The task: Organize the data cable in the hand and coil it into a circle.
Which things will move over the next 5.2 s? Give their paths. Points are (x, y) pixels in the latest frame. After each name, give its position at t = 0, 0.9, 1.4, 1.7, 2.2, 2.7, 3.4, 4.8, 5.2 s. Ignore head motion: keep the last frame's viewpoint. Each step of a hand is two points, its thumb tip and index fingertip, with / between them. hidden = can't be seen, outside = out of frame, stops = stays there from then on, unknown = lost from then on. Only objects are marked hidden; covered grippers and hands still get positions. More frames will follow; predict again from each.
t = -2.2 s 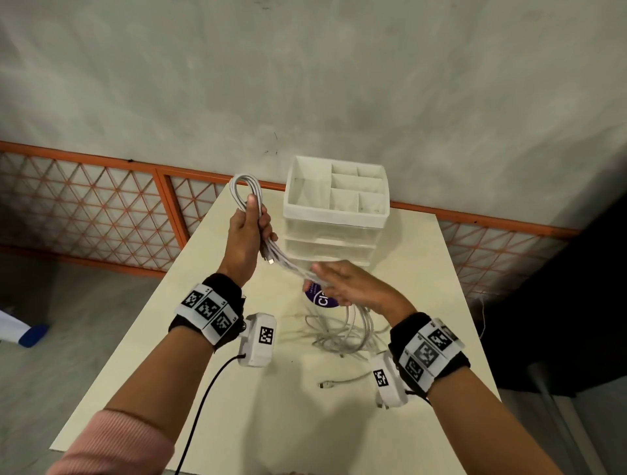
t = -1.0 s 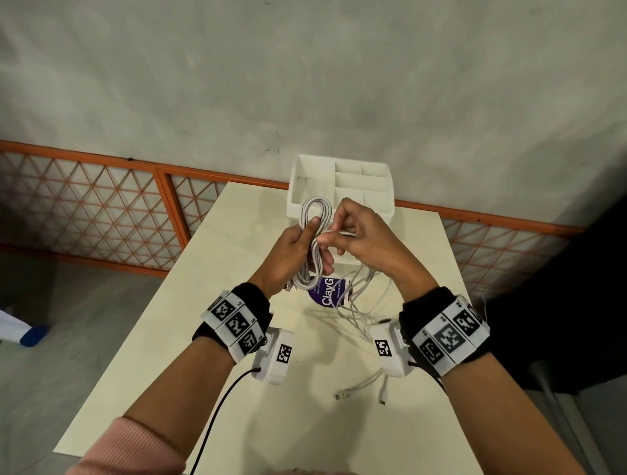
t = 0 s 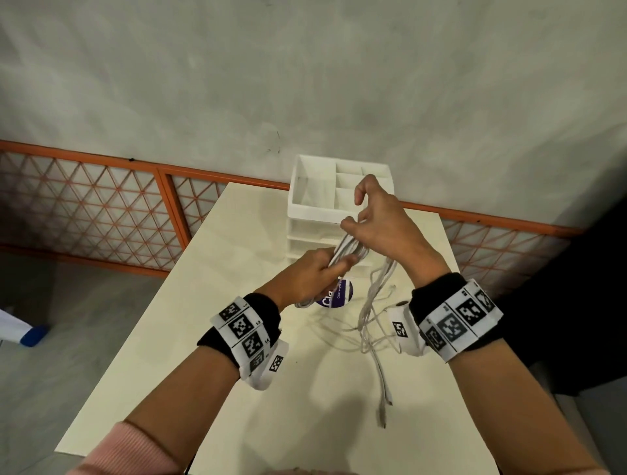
white data cable: (348, 251) (329, 245) (313, 250) (305, 244) (283, 230) (284, 241) (282, 246) (269, 255) (276, 260)
left hand: (357, 257)/(335, 275) (341, 231)/(336, 246) (331, 237)/(341, 252) (323, 220)/(335, 236) (290, 208)/(303, 223) (282, 208)/(290, 223) (260, 182)/(266, 201) (248, 195)/(252, 209) (259, 205)/(264, 220)
right hand: (344, 220)/(357, 202) (339, 204)/(328, 209) (329, 215)/(327, 237) (344, 224)/(303, 233) (322, 244)/(318, 251) (300, 260)/(288, 237) (317, 305)/(320, 305) (342, 275)/(323, 270) (327, 290)/(316, 283)

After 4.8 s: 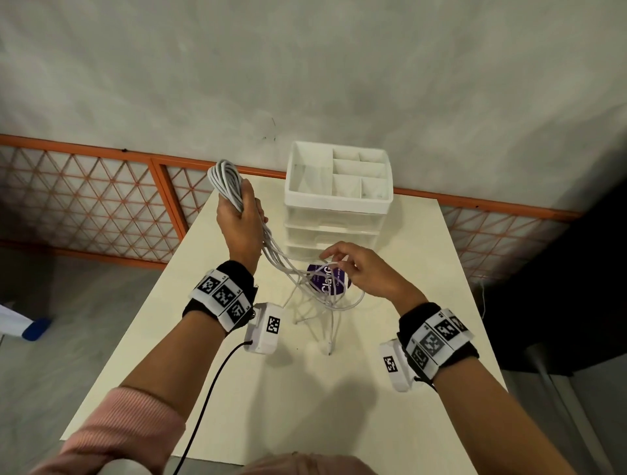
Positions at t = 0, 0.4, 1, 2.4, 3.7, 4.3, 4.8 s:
white data cable: (266, 243) (274, 247) (256, 242) (280, 247) (308, 239) (337, 247) (323, 233)
left hand: (244, 181)/(248, 196) (255, 192)/(260, 207) (226, 184)/(233, 198) (279, 192)/(278, 209) (326, 209)/(316, 242) (352, 252)/(345, 257) (341, 211)/(334, 235)
right hand: (341, 262)/(321, 257) (326, 277)/(315, 270) (365, 280)/(366, 272) (330, 274)/(335, 294) (340, 226)/(361, 246) (325, 213)/(335, 215) (361, 218)/(353, 215)

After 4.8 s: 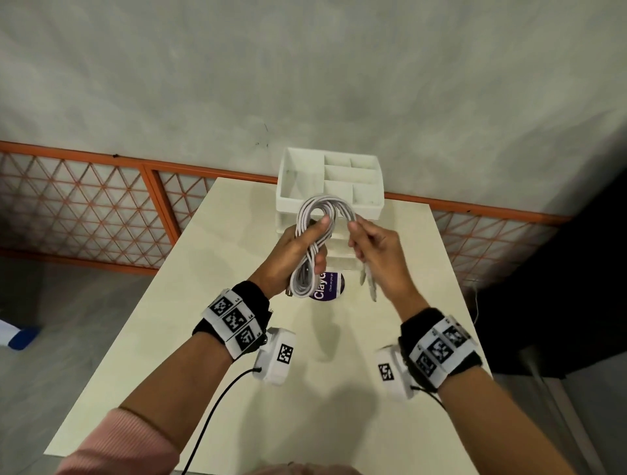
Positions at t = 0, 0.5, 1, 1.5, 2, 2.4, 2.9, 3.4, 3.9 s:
white data cable: (313, 240) (317, 245) (317, 242) (329, 242) (321, 247) (327, 259) (333, 270) (334, 275) (338, 282)
left hand: (331, 218)/(324, 242) (337, 224)/(347, 225) (336, 227)/(339, 241) (350, 229)/(351, 236) (329, 195)/(326, 215) (333, 219)/(329, 233) (326, 208)/(323, 234) (327, 217)/(327, 247) (334, 241)/(327, 250)
right hand: (351, 225)/(343, 222) (334, 234)/(326, 211) (342, 225)/(326, 222) (313, 275)/(311, 252) (311, 285)/(314, 279) (328, 295)/(335, 293) (321, 300)/(332, 299) (335, 307)/(342, 308) (334, 293)/(340, 287)

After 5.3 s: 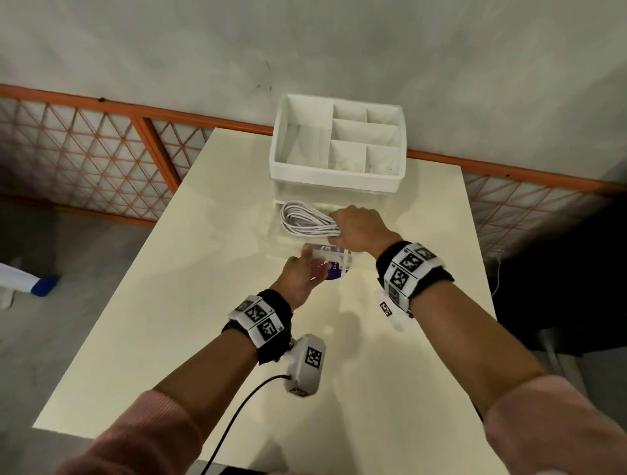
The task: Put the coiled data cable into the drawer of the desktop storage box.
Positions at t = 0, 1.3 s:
right hand: (328, 238)/(330, 226) (318, 235)/(344, 224)

